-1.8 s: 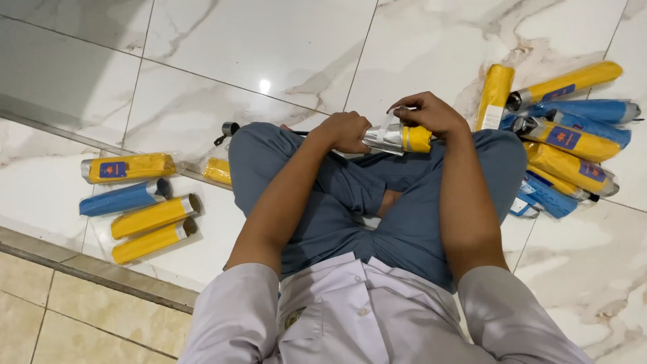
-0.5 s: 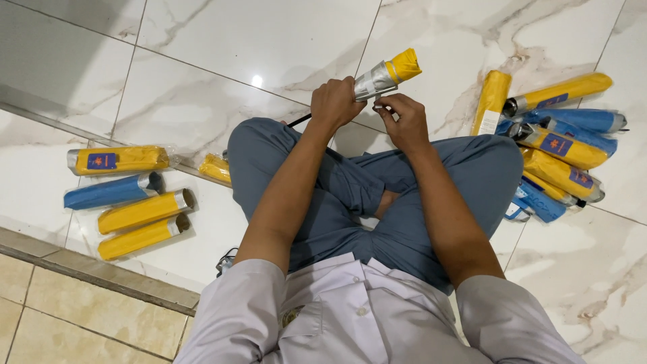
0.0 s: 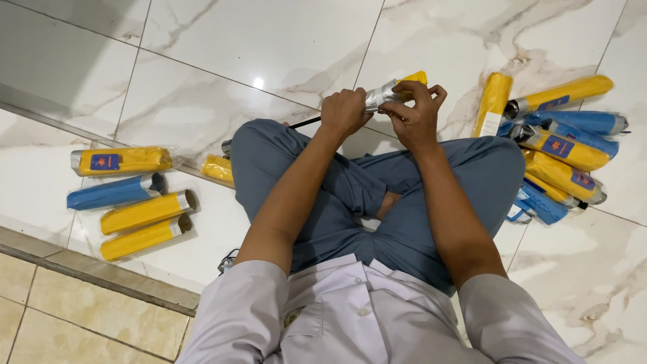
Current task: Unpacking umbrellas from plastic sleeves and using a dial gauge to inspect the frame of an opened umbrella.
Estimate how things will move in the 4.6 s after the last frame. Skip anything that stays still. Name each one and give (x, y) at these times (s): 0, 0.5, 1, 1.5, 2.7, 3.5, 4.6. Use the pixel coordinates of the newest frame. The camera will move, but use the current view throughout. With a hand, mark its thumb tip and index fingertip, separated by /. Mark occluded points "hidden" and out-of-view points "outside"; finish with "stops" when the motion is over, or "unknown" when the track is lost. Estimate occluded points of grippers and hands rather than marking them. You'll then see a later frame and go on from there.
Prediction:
yellow and silver folding umbrella: (372, 100) (367, 105) (366, 109) (371, 97) (408, 86) (435, 91) (347, 93)
left hand: (366, 113)/(358, 105) (365, 115)/(359, 109) (367, 118)/(360, 110) (371, 107)/(363, 98) (427, 127)/(429, 117) (440, 113)/(443, 103) (352, 68)/(330, 62)
right hand: (381, 102)/(384, 107) (382, 103)/(384, 103) (384, 103)/(384, 98) (396, 84)/(415, 68) (361, 122)/(353, 105) (450, 64)/(443, 54) (354, 125)/(360, 106)

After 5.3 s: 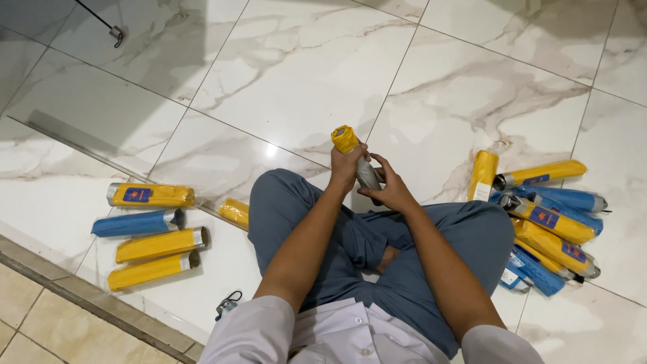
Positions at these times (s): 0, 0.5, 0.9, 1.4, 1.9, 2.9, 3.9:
yellow and silver folding umbrella: (359, 164) (364, 170) (357, 169) (368, 154) (365, 159) (364, 166) (371, 177)
left hand: (368, 147)/(359, 145) (381, 161)/(373, 151) (364, 142)/(359, 141) (382, 154)/(359, 133) (388, 160)/(376, 139) (382, 153)/(371, 139) (361, 169)/(344, 162)
right hand: (358, 192)/(371, 155) (359, 193)/(366, 195) (352, 188)/(362, 169) (363, 176)/(378, 159) (359, 184)/(372, 168) (356, 193)/(360, 176) (382, 190)/(386, 178)

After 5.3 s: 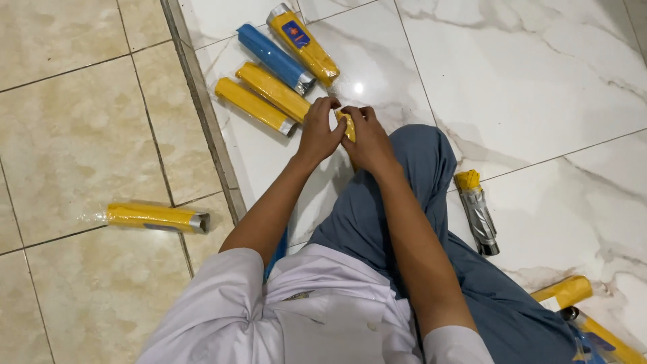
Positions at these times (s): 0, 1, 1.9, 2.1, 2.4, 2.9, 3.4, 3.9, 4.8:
yellow and silver folding umbrella: (477, 212) (477, 212) (477, 212) (477, 212) (477, 212) (477, 212) (479, 213) (517, 225) (525, 231)
yellow umbrella sleeve in clear plastic: (275, 92) (322, 104) (509, 176) (506, 177) (513, 174) (524, 163) (527, 161) (525, 143) (523, 167)
left hand: (344, 120)/(340, 106) (342, 115)/(349, 108) (497, 189)/(532, 183) (499, 192)/(531, 194) (510, 198)/(517, 203) (507, 184)/(522, 181) (508, 176)/(527, 169) (513, 164)/(532, 157) (496, 194)/(529, 193)
right hand: (342, 138)/(344, 112) (349, 128)/(365, 99) (522, 206)/(538, 190) (520, 214)/(535, 201) (516, 212)/(530, 198) (509, 205)/(525, 200) (469, 212)/(488, 193) (507, 226)/(521, 202) (517, 228)/(528, 205)

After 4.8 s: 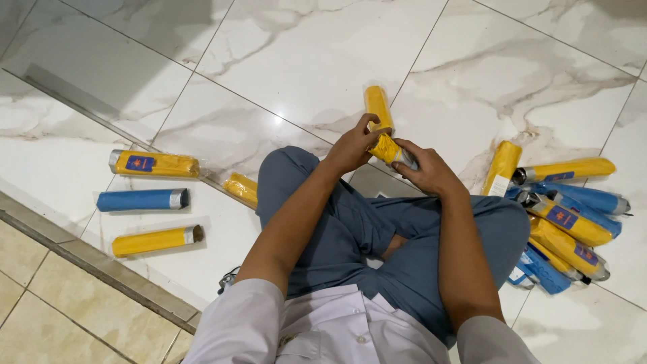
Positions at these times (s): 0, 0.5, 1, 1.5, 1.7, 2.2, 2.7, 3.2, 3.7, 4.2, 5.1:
yellow and silver folding umbrella: (408, 161) (405, 167) (409, 166) (409, 165) (412, 163) (408, 166) (401, 165) (398, 164) (399, 168) (397, 167) (397, 181)
yellow umbrella sleeve in clear plastic: (378, 110) (379, 112) (375, 111) (368, 112) (365, 113) (355, 118) (354, 110) (359, 106) (366, 112) (358, 103) (379, 86)
left hand: (371, 150)/(388, 131) (371, 143)/(383, 125) (378, 140)/(376, 141) (375, 142)/(377, 141) (377, 147)/(378, 143) (374, 145)/(378, 143) (373, 144)/(372, 144) (373, 138)/(373, 139) (374, 143)/(376, 141) (380, 147)/(378, 147) (376, 142)/(374, 141)
right hand: (396, 167)/(391, 142) (390, 170)/(384, 146) (397, 165)/(394, 139) (398, 164)/(395, 135) (401, 161)/(398, 133) (396, 166)/(393, 137) (389, 163)/(390, 139) (386, 161)/(394, 131) (387, 165)/(393, 135) (383, 165)/(395, 137) (396, 145)/(399, 130)

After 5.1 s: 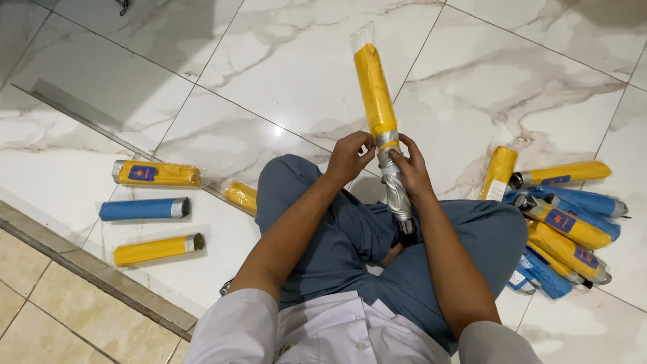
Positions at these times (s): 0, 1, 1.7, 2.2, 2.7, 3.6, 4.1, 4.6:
yellow and silver folding umbrella: (395, 187) (390, 169) (376, 183) (369, 159) (364, 152) (356, 144) stops
yellow umbrella sleeve in clear plastic: (375, 95) (367, 89) (337, 100) (307, 90) (293, 93) (287, 95) stops
left hand: (373, 148)/(371, 148) (352, 119)/(347, 115) (371, 131)/(356, 122) (350, 113)/(337, 109) (338, 110)/(325, 107) (334, 110)/(316, 107) stops
right hand: (392, 152)/(396, 136) (372, 161)/(385, 137) (364, 172)/(376, 137) (381, 171)/(378, 167) (384, 168)/(380, 163) (373, 169)/(384, 153) stops

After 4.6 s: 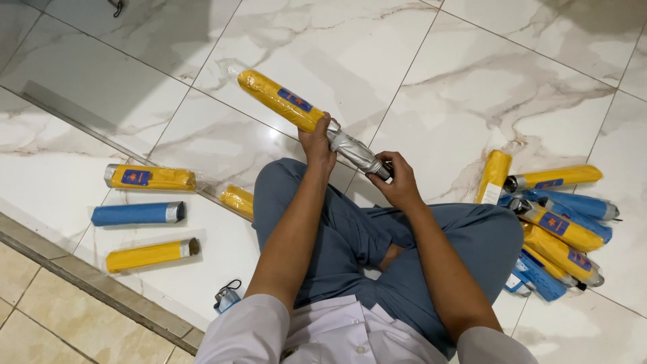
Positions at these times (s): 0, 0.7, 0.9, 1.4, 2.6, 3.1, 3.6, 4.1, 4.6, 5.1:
yellow and silver folding umbrella: (350, 149) (352, 152) (345, 144) (344, 143) (350, 143) (349, 136) (355, 128) (364, 123) (389, 147) (406, 151)
yellow umbrella sleeve in clear plastic: (285, 101) (299, 97) (287, 103) (294, 102) (325, 103) (332, 105) (347, 106) (361, 110) (393, 138) (410, 147)
left hand: (329, 116)/(312, 114) (345, 121)/(327, 114) (333, 119)/(315, 115) (338, 120)/(321, 116) (361, 132)/(348, 125) (365, 135)/(353, 128) (373, 142)/(362, 132) (383, 152)/(375, 139) (391, 177)/(390, 169) (392, 167)/(382, 161)
right hand: (370, 175)/(379, 156) (383, 159)/(369, 167) (361, 175)/(377, 151) (358, 174)/(376, 153) (374, 157)/(365, 166) (371, 160)/(360, 163) (367, 163)/(364, 164) (370, 163)/(389, 148) (369, 189)/(388, 136) (380, 170)/(393, 148)

